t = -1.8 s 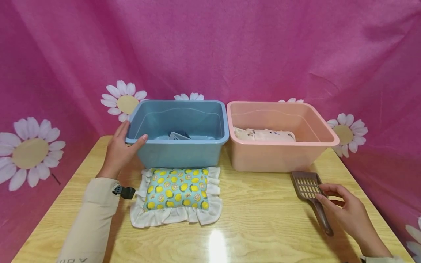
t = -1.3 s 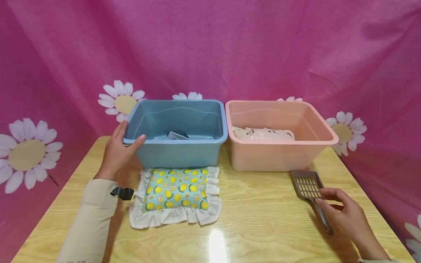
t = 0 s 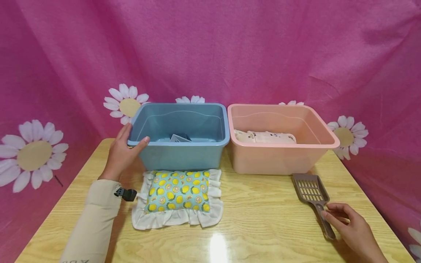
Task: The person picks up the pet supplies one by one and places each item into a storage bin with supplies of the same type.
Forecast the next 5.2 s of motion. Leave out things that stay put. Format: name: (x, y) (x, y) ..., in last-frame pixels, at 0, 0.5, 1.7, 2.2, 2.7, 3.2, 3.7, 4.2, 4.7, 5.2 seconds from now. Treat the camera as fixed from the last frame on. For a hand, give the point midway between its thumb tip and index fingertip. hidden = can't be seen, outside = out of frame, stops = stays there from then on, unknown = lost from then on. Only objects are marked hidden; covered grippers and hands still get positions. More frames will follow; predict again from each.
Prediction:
brown slotted litter scoop: (313, 195) (313, 195) (310, 193) (310, 194) (310, 194) (310, 196) (308, 195) (304, 194) (305, 191) (304, 189)

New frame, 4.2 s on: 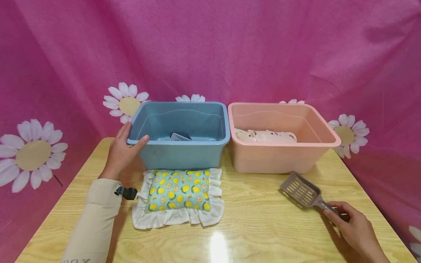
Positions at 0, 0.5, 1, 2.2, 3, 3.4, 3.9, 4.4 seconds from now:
brown slotted litter scoop: (305, 193) (306, 190) (305, 187) (299, 179) (291, 170) (286, 162) (276, 149) (266, 138)
right hand: (323, 203) (323, 200) (324, 197) (321, 188) (315, 179) (310, 172) (300, 158) (292, 149)

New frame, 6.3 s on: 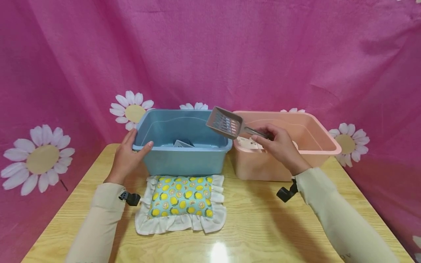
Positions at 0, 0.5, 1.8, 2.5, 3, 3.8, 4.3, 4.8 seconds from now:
brown slotted litter scoop: (230, 125) (220, 119) (193, 124) (187, 130) (191, 141) stops
right hand: (254, 135) (244, 129) (216, 127) (208, 129) (206, 127) (204, 130) (202, 136) (198, 146)

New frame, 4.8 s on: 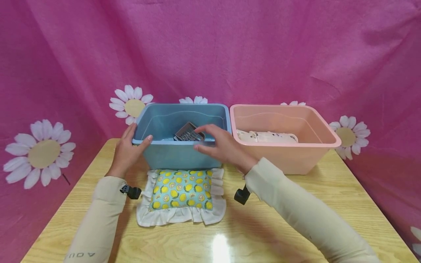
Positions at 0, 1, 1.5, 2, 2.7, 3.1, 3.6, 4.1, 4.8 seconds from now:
right hand: (198, 139) (191, 161) (189, 169) (186, 178) (182, 183) (180, 186) (180, 188) (181, 188) (186, 191)

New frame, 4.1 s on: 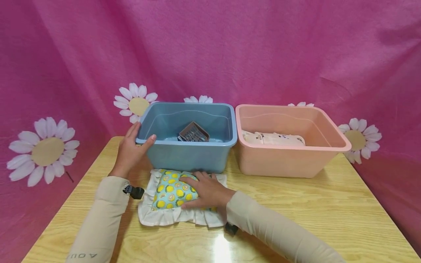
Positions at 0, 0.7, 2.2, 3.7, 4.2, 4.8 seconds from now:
lemon-print pillow with white ruffles: (184, 193) (193, 197) (204, 186) (249, 140) (269, 124) (282, 113)
right hand: (184, 189) (189, 192) (203, 181) (249, 136) (268, 121) (281, 111)

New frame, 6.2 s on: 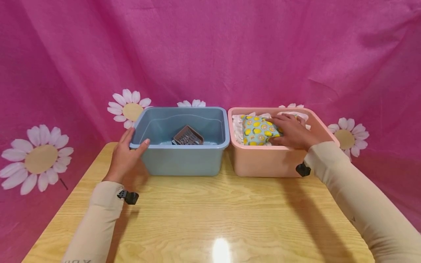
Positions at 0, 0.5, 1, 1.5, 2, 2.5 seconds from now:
lemon-print pillow with white ruffles: (268, 132) (268, 131) (267, 130) (268, 128) (265, 126) (265, 124)

